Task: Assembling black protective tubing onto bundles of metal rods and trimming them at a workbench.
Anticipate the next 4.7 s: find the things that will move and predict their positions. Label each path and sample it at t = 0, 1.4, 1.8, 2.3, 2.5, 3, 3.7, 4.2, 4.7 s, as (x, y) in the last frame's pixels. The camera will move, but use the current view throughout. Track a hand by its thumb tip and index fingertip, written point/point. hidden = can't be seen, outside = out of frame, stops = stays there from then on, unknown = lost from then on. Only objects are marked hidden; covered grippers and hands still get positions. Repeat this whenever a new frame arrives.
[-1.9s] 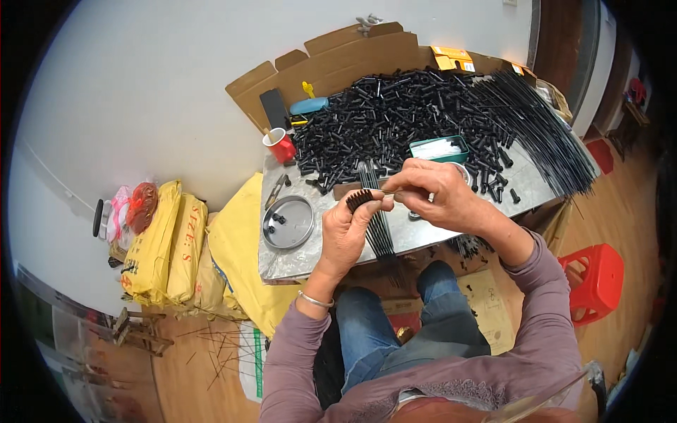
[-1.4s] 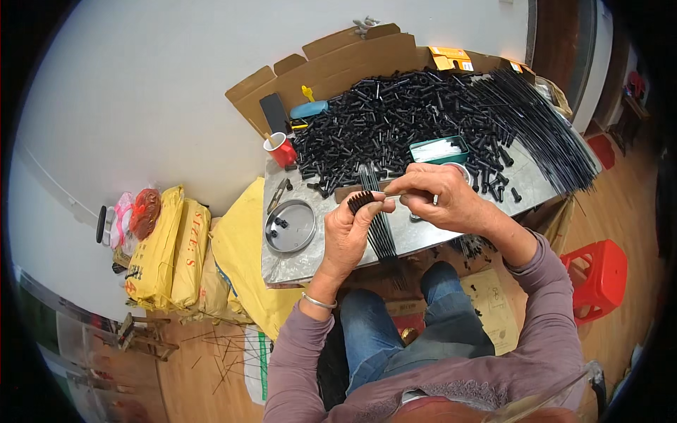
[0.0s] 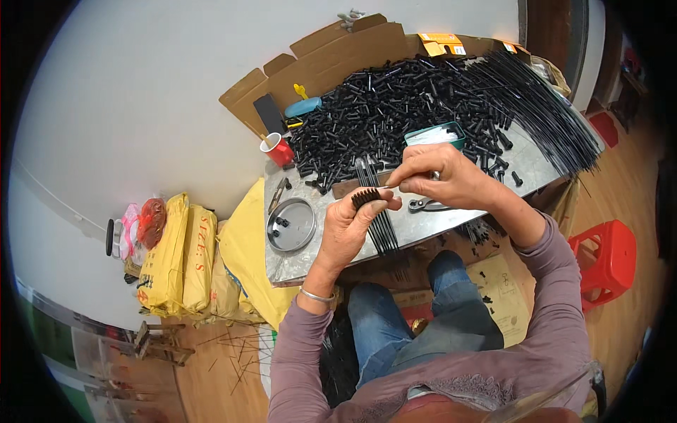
bundle of black metal ribs: (377, 217) (380, 219) (379, 222) (378, 224) (379, 225) (379, 225) (380, 224) (385, 223) (383, 233)
left hand: (380, 202)/(389, 195) (385, 209)/(392, 195) (383, 212)/(390, 201) (384, 207)/(392, 202) (386, 208)/(393, 202) (383, 208)/(391, 202) (381, 208)/(388, 204) (386, 202)/(392, 200) (406, 252)/(399, 221)
right hand: (405, 191)/(394, 183) (384, 193)/(384, 186) (380, 197)/(384, 187) (377, 189)/(385, 182) (379, 191)/(387, 184) (378, 191)/(384, 182) (382, 182)/(387, 176) (370, 185)/(358, 169) (351, 205)/(355, 196)

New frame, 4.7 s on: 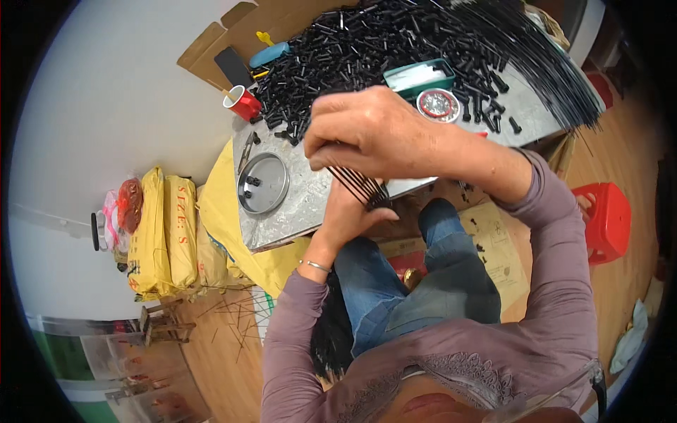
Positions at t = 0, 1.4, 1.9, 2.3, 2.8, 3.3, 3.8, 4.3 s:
bundle of black metal ribs: (365, 190) (387, 168) (378, 180) (368, 179) (374, 192) (372, 200) (374, 202) (374, 190)
left hand: (394, 209)/(384, 173) (406, 208)/(378, 155) (401, 215)/(376, 158) (392, 212)/(373, 153) (386, 212)/(371, 155) (383, 218)/(370, 155) (365, 192)/(372, 156) (391, 216)/(374, 158)
right hand: (321, 162)/(325, 151) (360, 134)/(374, 142) (421, 73)/(429, 74) (408, 172)/(402, 167) (402, 207)/(395, 195) (393, 220)/(395, 211) (392, 223)/(393, 213) (425, 109)/(426, 104)

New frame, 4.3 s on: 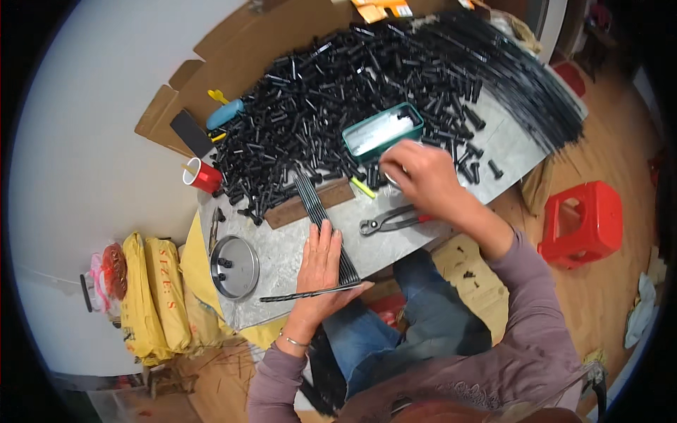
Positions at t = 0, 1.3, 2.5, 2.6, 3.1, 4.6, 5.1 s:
thin silver wire: hidden (412, 285) (420, 298) (417, 293) (421, 283) (424, 274) (427, 272)
thin silver wire: hidden (326, 175) (320, 176) (320, 177) (318, 176) (313, 177) (311, 178)
right hand: (387, 170)/(388, 164) (340, 170)/(339, 166) (340, 172)/(336, 170) (338, 173)/(334, 170) (334, 168)/(335, 168) (331, 167)/(328, 165) (329, 167)/(325, 164)

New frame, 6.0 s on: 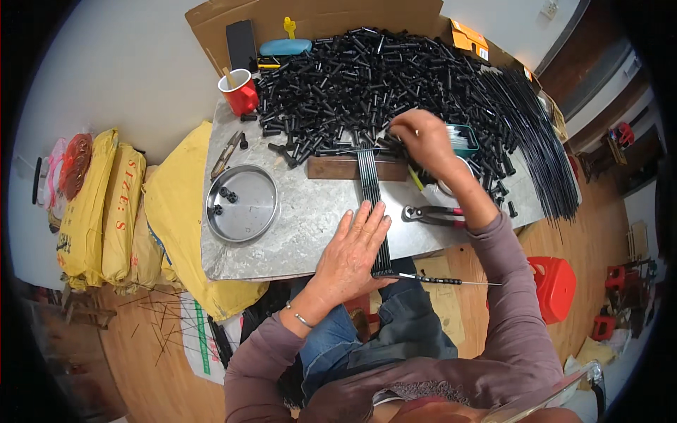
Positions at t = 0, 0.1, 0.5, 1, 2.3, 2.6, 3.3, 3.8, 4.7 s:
thin silver wire: (453, 281) (450, 293) (434, 316) (408, 329) (419, 321) (427, 319) (438, 316) stops
thin silver wire: (358, 149) (357, 154) (360, 158) (363, 158) (357, 162) (358, 161) (361, 161) stops
left hand: (386, 280)/(388, 219) (384, 278)/(389, 223) (374, 268)/(390, 231) (384, 282)/(388, 230) (382, 282)/(387, 233) (386, 287)/(388, 231) (377, 276)/(389, 232) (373, 270)/(389, 232) (375, 271)/(390, 232)
right hand: (398, 130)/(398, 127) (428, 126)/(428, 124) (446, 138)/(448, 136) (439, 126)/(439, 124) (384, 155)/(385, 153) (387, 150)/(384, 150) (382, 150)/(381, 147) (383, 150)/(384, 143) (388, 153)/(383, 141)

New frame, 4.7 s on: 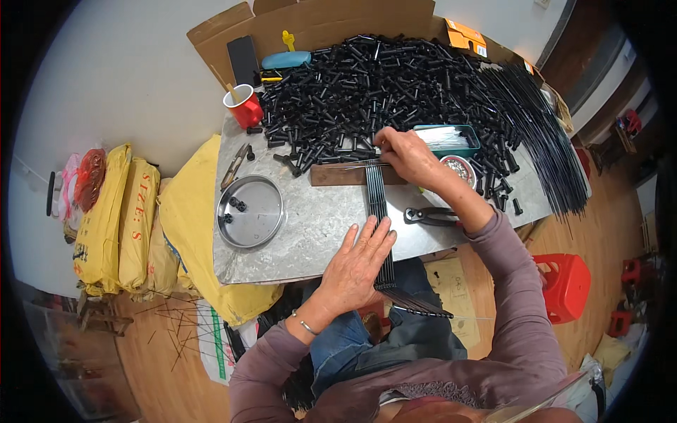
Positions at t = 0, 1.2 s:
bundle of black metal ribs: (386, 264) (299, 318)
thin silver wire: (442, 315) (375, 366)
thin silver wire: (367, 166) (112, 236)
left hand: (379, 272)/(392, 234) (239, 261)/(249, 250)
right hand: (388, 157)/(383, 145) (358, 352)/(350, 354)

